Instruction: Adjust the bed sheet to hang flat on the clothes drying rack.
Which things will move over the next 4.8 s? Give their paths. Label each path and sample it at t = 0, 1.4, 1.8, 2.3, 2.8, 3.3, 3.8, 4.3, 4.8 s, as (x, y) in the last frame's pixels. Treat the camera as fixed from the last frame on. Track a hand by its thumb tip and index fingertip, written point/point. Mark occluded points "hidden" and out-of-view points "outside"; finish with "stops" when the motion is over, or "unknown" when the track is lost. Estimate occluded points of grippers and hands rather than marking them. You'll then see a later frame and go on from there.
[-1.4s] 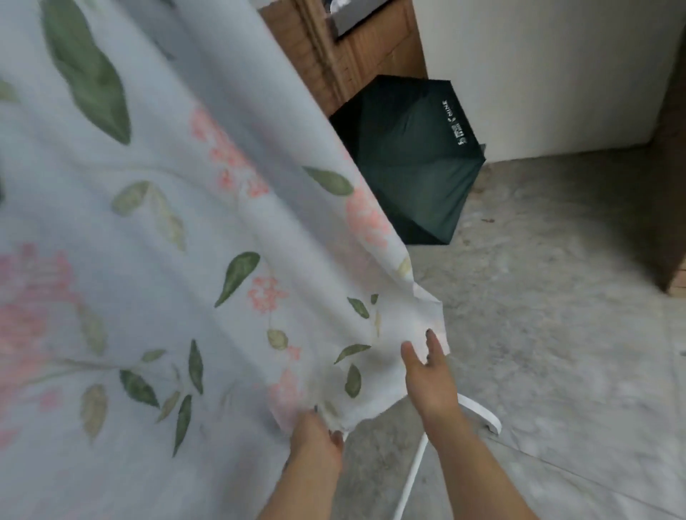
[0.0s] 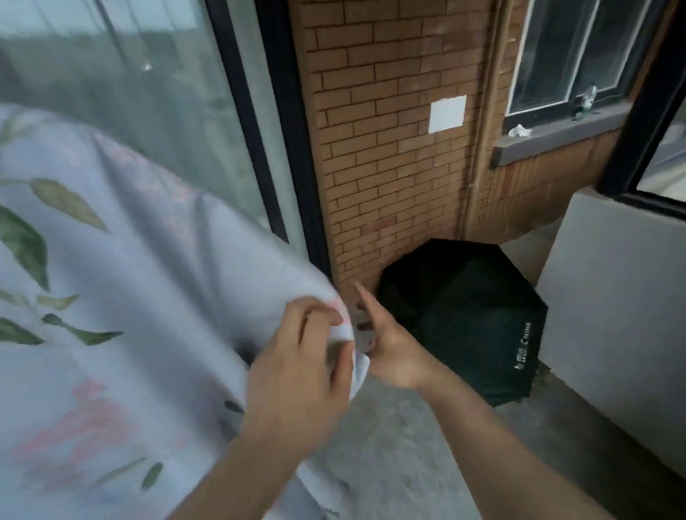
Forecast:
floral bed sheet: (150, 332) (302, 231) (314, 224) (298, 214) (193, 200) (111, 252) (68, 261) (57, 273) (1, 302)
left hand: (351, 345)/(338, 322) (298, 239)/(290, 200) (297, 179)/(284, 203) (289, 155)/(248, 168) (18, 12)/outside outside outside outside outside
right hand: (328, 360)/(355, 276) (273, 175)/(273, 173) (277, 174)/(288, 180) (265, 155)/(239, 132) (124, 34)/(83, 75) (12, 169)/outside outside outside outside

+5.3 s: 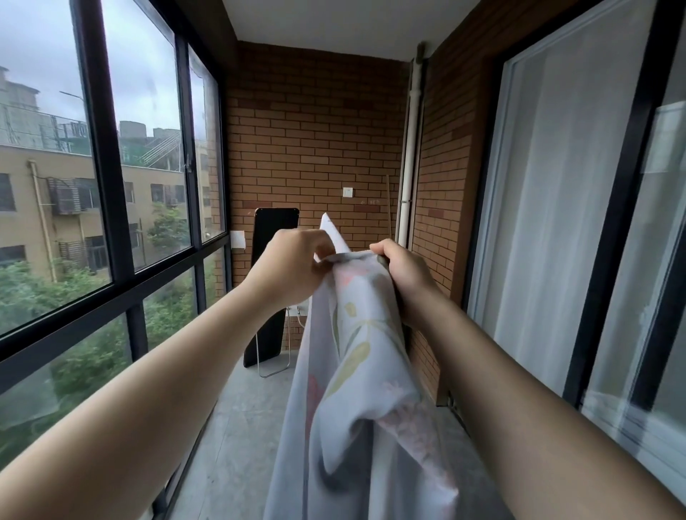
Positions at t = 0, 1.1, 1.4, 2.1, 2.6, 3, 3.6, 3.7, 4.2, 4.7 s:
floral bed sheet: (359, 370) (361, 381) (354, 404) (374, 460) (363, 481) (347, 504) outside (376, 515) (360, 509) (365, 514)
left hand: (324, 259)/(332, 257) (336, 298)/(327, 322) (309, 375)/(304, 364) (342, 425)/(329, 485) (286, 518)/outside outside outside outside outside outside
right hand: (370, 252)/(365, 260) (370, 280)/(365, 281) (369, 352)/(368, 326) (433, 445)/(445, 453) (414, 466)/(415, 470) (428, 504)/(434, 496) outside outside outside outside

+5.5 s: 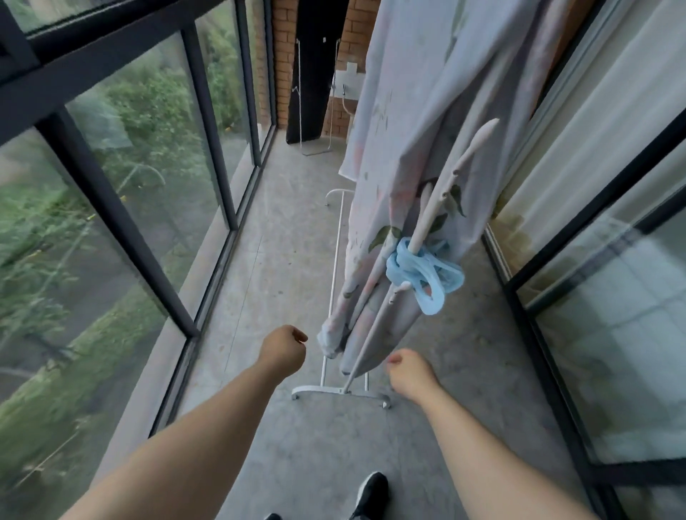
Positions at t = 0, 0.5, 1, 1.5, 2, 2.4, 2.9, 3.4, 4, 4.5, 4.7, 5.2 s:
floral bed sheet: (418, 150) (418, 150) (378, 224) (365, 256) (363, 256) (347, 254) (347, 233) (330, 217) (389, 104) (377, 25) (377, 25) (428, 75)
left hand: (292, 345)/(304, 339) (288, 359)/(296, 354) (304, 336)/(308, 335) (320, 332)/(319, 338) (296, 321)/(298, 327) (265, 303)/(272, 304) (233, 311)/(235, 308) (193, 325)/(185, 339) (360, 191)/(370, 173) (417, 92)/(427, 79) (435, 38)/(447, 26) outside
right hand: (389, 368)/(382, 366) (343, 314)/(346, 306) (355, 298)/(366, 306) (356, 317)/(356, 307) (363, 318)/(364, 315) (359, 327)/(360, 319) (338, 292)/(357, 295) (344, 268)/(338, 282) (360, 190)/(400, 194) (408, 99)/(413, 104) outside outside

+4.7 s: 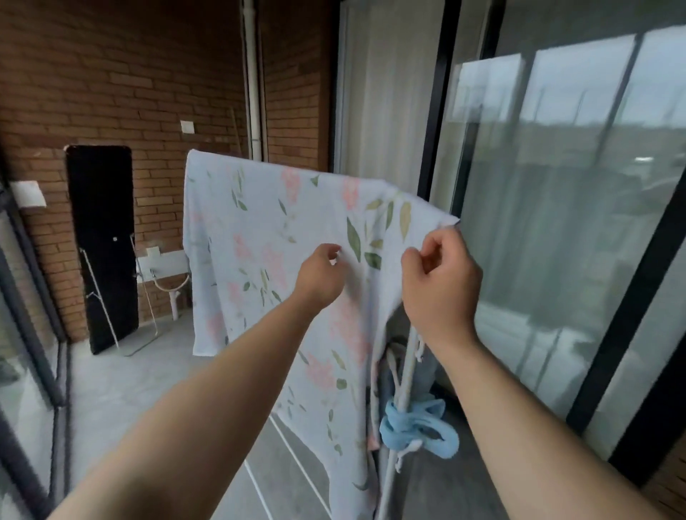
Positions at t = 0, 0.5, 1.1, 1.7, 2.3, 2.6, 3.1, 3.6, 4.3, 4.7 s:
floral bed sheet: (305, 257) (337, 276) (352, 274) (400, 288) (437, 332) (450, 348) (484, 364) (486, 364) (460, 350) (469, 334)
left hand: (340, 256)/(336, 244) (325, 204)/(315, 209) (375, 193)/(357, 195) (443, 243)/(427, 216) (436, 283)/(429, 273) (436, 289)/(431, 282) (472, 307)/(452, 299) (465, 337)/(476, 314) (434, 251)/(448, 247) (509, 220)/(471, 241)
right hand: (417, 253)/(426, 259) (425, 187)/(415, 206) (373, 171)/(349, 196) (455, 250)/(428, 247) (505, 296)/(492, 289) (498, 241)/(510, 243) (555, 267)/(524, 260) (557, 229)/(564, 215) (546, 209)/(525, 220) (544, 195)/(520, 204)

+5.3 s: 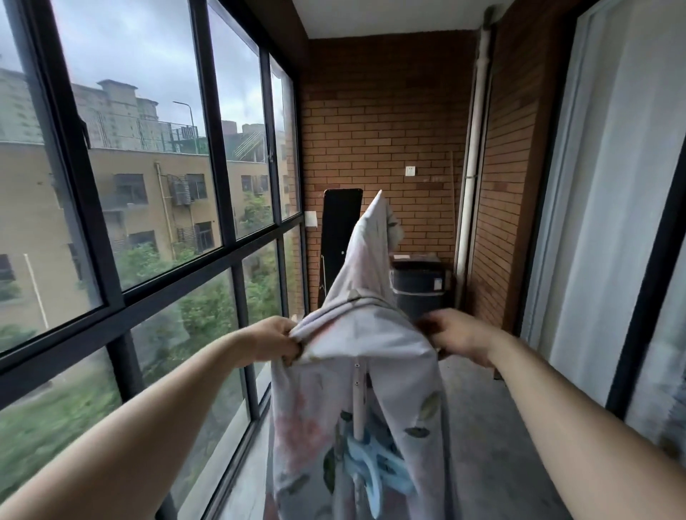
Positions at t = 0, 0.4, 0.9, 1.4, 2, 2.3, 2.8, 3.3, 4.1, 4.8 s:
floral bed sheet: (359, 348) (362, 335) (370, 297) (361, 267) (365, 271) (365, 275) (366, 262) (376, 278) (354, 269) (369, 293)
left hand: (294, 355)/(297, 352) (289, 314)/(295, 310) (328, 214)/(326, 220) (345, 176)/(346, 188) (363, 207)/(364, 223) (360, 203)/(367, 219) (364, 170)/(371, 183) (368, 203)/(368, 216) (352, 253)/(351, 243) (338, 239)/(329, 224)
right hand: (421, 345)/(408, 340) (427, 287)/(419, 299) (434, 189)/(428, 212) (399, 185)/(387, 193) (381, 209)/(371, 215) (371, 207)/(367, 219) (367, 171)/(365, 180) (375, 203)/(376, 205) (371, 255)/(373, 258) (388, 246)/(401, 229)

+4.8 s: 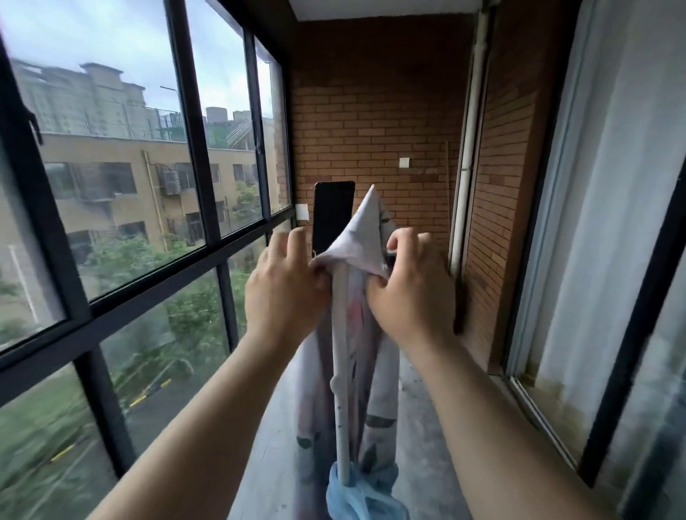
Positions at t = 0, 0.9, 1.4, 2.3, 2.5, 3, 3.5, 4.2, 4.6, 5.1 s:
floral bed sheet: (354, 322) (348, 374) (356, 368) (365, 369) (361, 365) (355, 344) (351, 316) stops
left hand: (318, 260)/(308, 242) (304, 335)/(306, 332) (279, 386)/(290, 392) (295, 475)/(300, 484) (303, 496)/(312, 505) outside/(322, 508) outside (528, 479)/(535, 478) (529, 361)/(534, 355) (476, 276)/(479, 271)
right hand: (376, 268)/(391, 249) (375, 348)/(381, 357) (413, 393)/(412, 400) (426, 480)/(423, 479) (414, 497)/(413, 500) outside/(412, 519) outside (558, 437)/(550, 430) (578, 338)/(569, 337) (511, 270)/(506, 269)

